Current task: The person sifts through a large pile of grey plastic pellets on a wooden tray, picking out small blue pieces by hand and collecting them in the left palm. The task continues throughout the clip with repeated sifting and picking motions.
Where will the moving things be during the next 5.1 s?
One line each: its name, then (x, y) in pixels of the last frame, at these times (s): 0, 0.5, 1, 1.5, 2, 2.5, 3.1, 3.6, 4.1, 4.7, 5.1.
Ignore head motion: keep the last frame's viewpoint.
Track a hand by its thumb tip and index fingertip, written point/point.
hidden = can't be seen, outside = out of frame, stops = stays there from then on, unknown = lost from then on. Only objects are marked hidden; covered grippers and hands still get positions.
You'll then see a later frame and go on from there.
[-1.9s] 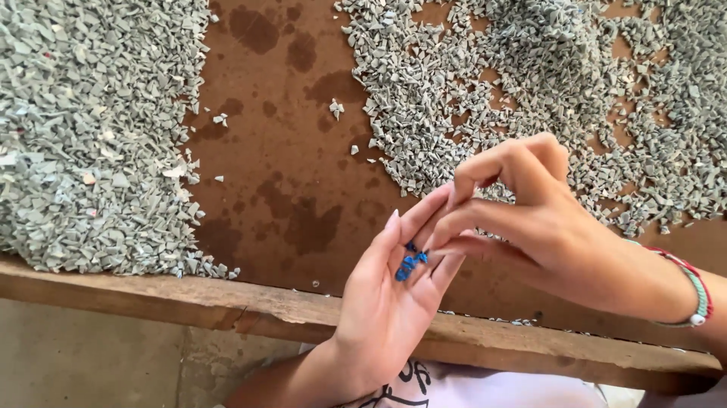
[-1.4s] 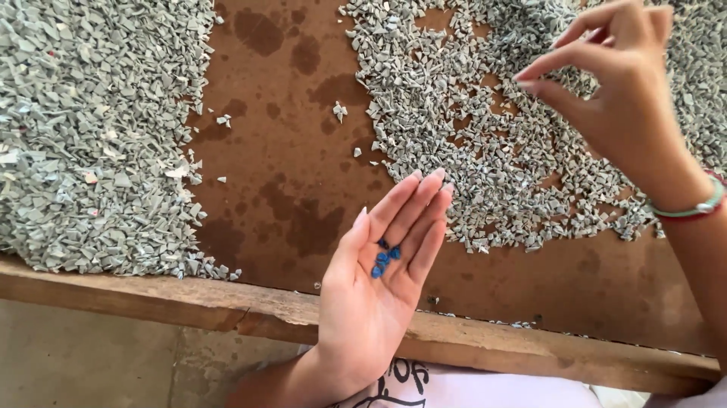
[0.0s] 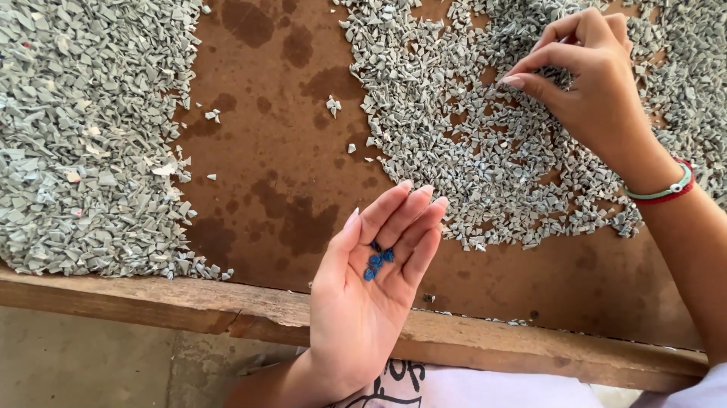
bunch of small blue plastic pieces: (377, 262) (380, 262) (382, 263) (381, 262) (411, 264) (397, 269) (396, 269) (377, 256) stops
spread pile of grey plastic pellets: (528, 70) (528, 70) (528, 70) (528, 70) (528, 70) (528, 70) (528, 70) (528, 70) (528, 70) (528, 70) (559, 63)
left hand: (353, 218)/(408, 191) (358, 219)/(410, 195) (360, 218)/(412, 197) (360, 218)/(410, 197) (393, 215)/(446, 189) (385, 220)/(436, 203) (377, 222)/(423, 206) (351, 207)/(408, 172) (346, 209)/(398, 172) (346, 213)/(398, 181) (355, 200)/(407, 171)
right hand: (507, 85)/(517, 69) (496, 87)/(505, 73) (494, 87)/(506, 75) (494, 89)/(509, 71) (456, 253)/(443, 230) (431, 278)/(441, 272) (443, 293)/(418, 266) (431, 257)/(423, 238) (429, 265)/(402, 251) (580, 237)/(533, 205) (522, 189)/(506, 143)

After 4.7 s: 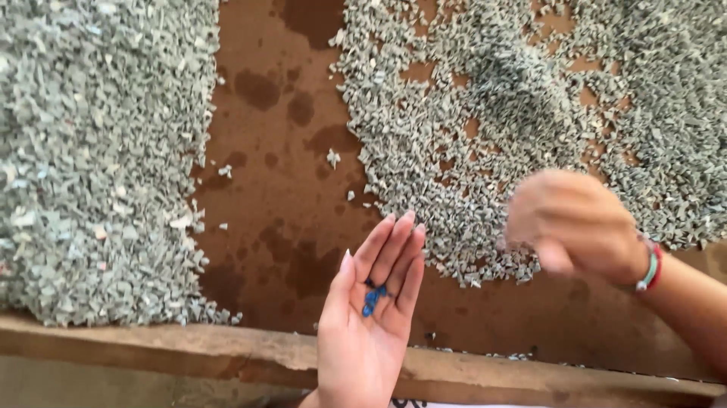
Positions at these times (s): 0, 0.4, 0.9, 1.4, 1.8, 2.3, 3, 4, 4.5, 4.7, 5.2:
spread pile of grey plastic pellets: (523, 108) (531, 113) (529, 118) (528, 121) (535, 124) (537, 117) stops
left hand: (345, 256)/(392, 224) (353, 244)/(399, 216) (354, 246)/(395, 224) (345, 262)/(382, 241) (345, 269)/(382, 249) (347, 270)/(383, 252) (348, 268)/(383, 252) (351, 267)/(387, 252) (351, 268)/(386, 256) (347, 268)/(380, 257) (347, 268)/(380, 260)
right hand: (549, 276)/(512, 244) (501, 230)/(486, 188) (508, 266)/(492, 192) (519, 299)/(486, 206) (492, 223)/(484, 121) (447, 220)/(420, 127) (440, 212)/(430, 120) (466, 137)/(477, 62) (442, 128)/(469, 50) (417, 101)/(458, 28) (412, 191)/(426, 99)

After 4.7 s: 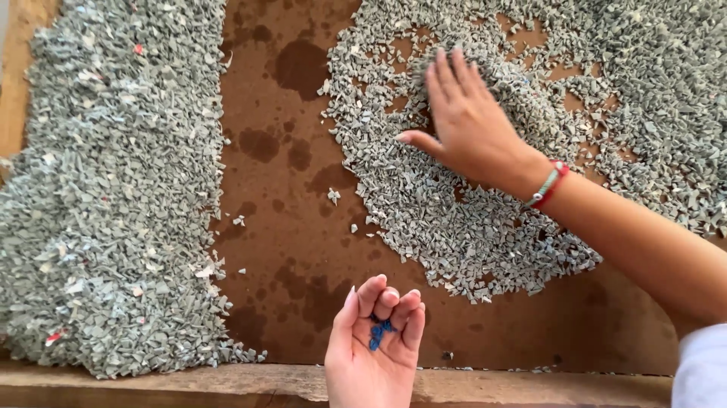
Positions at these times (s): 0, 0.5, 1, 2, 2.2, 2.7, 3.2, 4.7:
right hand: (396, 136)/(426, 64) (401, 219)/(403, 133) (429, 216)/(421, 132) (453, 186)/(453, 111) (454, 194)/(442, 122) (474, 160)/(476, 97) (472, 168)/(470, 109) (385, 84)/(393, 23)

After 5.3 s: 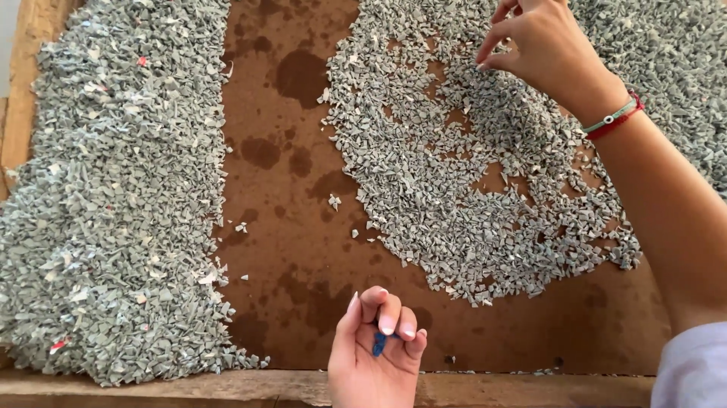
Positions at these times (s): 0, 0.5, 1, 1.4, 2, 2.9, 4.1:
bunch of small blue plastic pieces: (379, 342) (380, 343) (378, 344) (377, 343) (377, 345) (378, 342) (403, 332)
left hand: (356, 302)/(384, 298) (358, 302)/(386, 299) (356, 302)/(384, 298) (356, 301)/(384, 299) (356, 301)/(384, 300) (356, 301)/(382, 298) (376, 300)/(410, 262)
right hand: (476, 66)/(484, 61) (483, 66)/(493, 58) (478, 81)/(479, 68) (482, 77)/(487, 63) (480, 80)/(480, 65) (480, 74)/(482, 64) (435, 299)/(428, 284)

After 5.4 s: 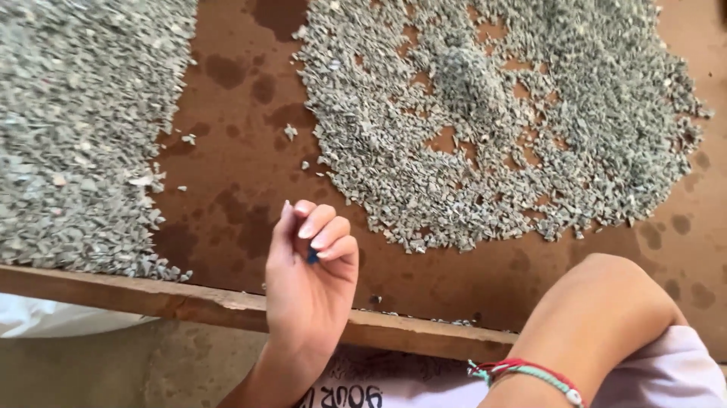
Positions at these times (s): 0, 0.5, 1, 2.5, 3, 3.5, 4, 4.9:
bunch of small blue plastic pieces: (312, 256) (307, 260) (301, 261) hidden (297, 250) stops
spread pile of grey plastic pellets: (488, 100) (488, 100) (488, 100) (482, 87) (483, 85) (484, 81) (485, 80) (490, 75)

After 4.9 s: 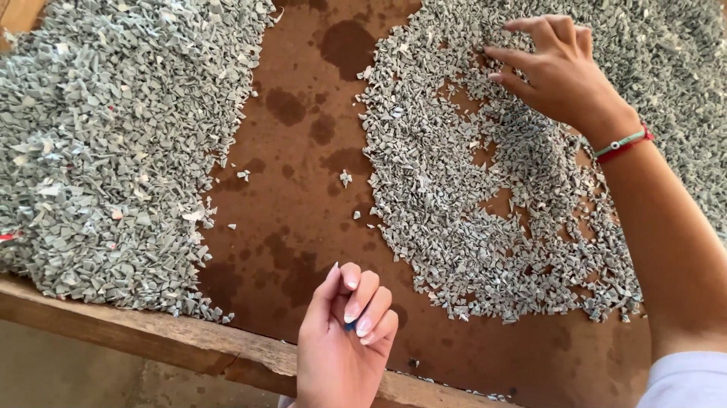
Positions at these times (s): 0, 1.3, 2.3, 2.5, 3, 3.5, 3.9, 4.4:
spread pile of grey plastic pellets: (551, 138) (571, 154) (558, 152) (553, 153) stops
right hand: (498, 81)/(486, 54) (595, 126)/(537, 96) (568, 123)/(547, 80) (570, 119)/(549, 82) (559, 131)/(538, 93) (562, 118)/(515, 101) (563, 120)/(536, 73) (540, 126)/(506, 76)

